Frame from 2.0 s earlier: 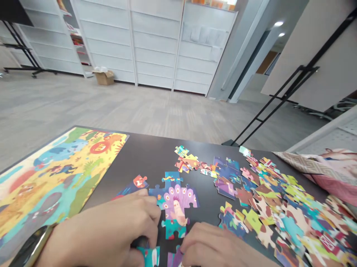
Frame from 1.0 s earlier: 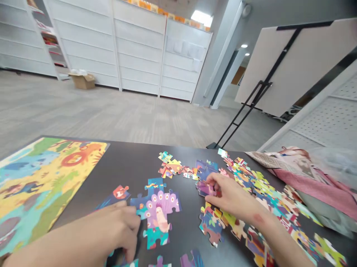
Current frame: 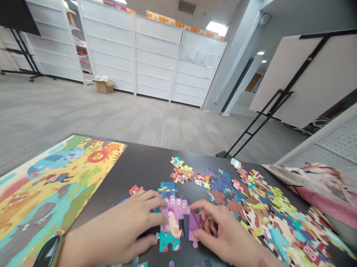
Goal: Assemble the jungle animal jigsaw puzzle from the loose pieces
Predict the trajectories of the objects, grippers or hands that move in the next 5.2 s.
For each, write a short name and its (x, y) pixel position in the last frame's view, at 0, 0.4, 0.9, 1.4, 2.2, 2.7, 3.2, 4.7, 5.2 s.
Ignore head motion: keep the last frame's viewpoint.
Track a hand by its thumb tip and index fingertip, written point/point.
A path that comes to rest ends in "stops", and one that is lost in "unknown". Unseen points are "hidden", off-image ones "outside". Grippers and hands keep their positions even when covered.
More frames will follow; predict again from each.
purple puzzle piece with dark edge: (194, 228) (200, 225) (203, 233) (194, 232) (187, 237) (185, 233) stops
purple and blue puzzle piece: (204, 264) (204, 264) hidden hidden hidden hidden (194, 258) hidden hidden
left hand: (151, 238)/(169, 234) (150, 235)/(167, 234) (149, 236)/(170, 235) (149, 239)/(169, 237) (149, 237)/(167, 235) (150, 225)/(166, 227) (155, 225)/(170, 227) unknown
right hand: (196, 232)/(188, 216) (205, 219)/(188, 213) (205, 224)/(193, 234) (196, 221)/(191, 211) (195, 255)/(182, 235) unknown

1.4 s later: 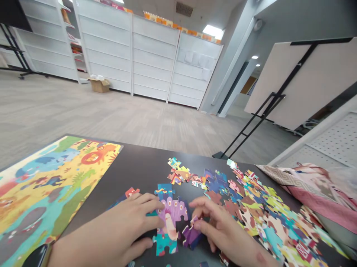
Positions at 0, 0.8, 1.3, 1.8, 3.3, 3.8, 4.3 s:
purple puzzle piece with dark edge: (191, 234) (185, 239) (182, 235) stops
left hand: (145, 242)/(166, 240) (146, 240)/(164, 238) (147, 228)/(163, 230) (151, 228)/(167, 230) unknown
right hand: (193, 223)/(188, 213) (192, 257)/(179, 237) unknown

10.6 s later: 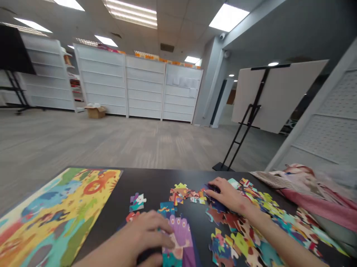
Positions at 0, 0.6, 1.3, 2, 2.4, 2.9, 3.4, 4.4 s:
teal, white and purple puzzle piece: (137, 202) (137, 202) (137, 202) (137, 202) (137, 202) (147, 190) (152, 190) outside
dark blue puzzle piece: (211, 189) (196, 183) (133, 208) (127, 214) (126, 210) (127, 210) (124, 208) (125, 201)
blue puzzle section with red animal: (132, 218) (118, 241) (118, 237) (119, 241) (119, 236) (119, 233) (114, 239) (116, 226)
left hand: (155, 238)/(170, 240) (116, 242)/(132, 226) (112, 245)/(118, 224) (112, 247)/(118, 216) (111, 243)/(116, 209) (114, 241)/(118, 215) (115, 228)/(117, 210) outside
right hand: (207, 190)/(207, 187) (197, 181)/(195, 177) (132, 210)/(125, 210) (126, 224)/(130, 211) (131, 214)/(128, 207) (149, 189)/(144, 190) (152, 196)/(154, 189) outside

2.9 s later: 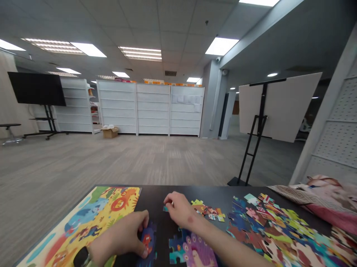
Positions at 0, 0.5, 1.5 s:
teal, white and purple puzzle piece: (167, 207) (171, 207) outside
dark blue puzzle piece: (151, 227) (148, 224) (151, 216)
blue puzzle section with red animal: (147, 248) (143, 255) (143, 242)
left hand: (142, 258)/(143, 231) (142, 244)/(142, 226) outside
right hand: (169, 206)/(164, 207) (172, 213)/(173, 206) outside

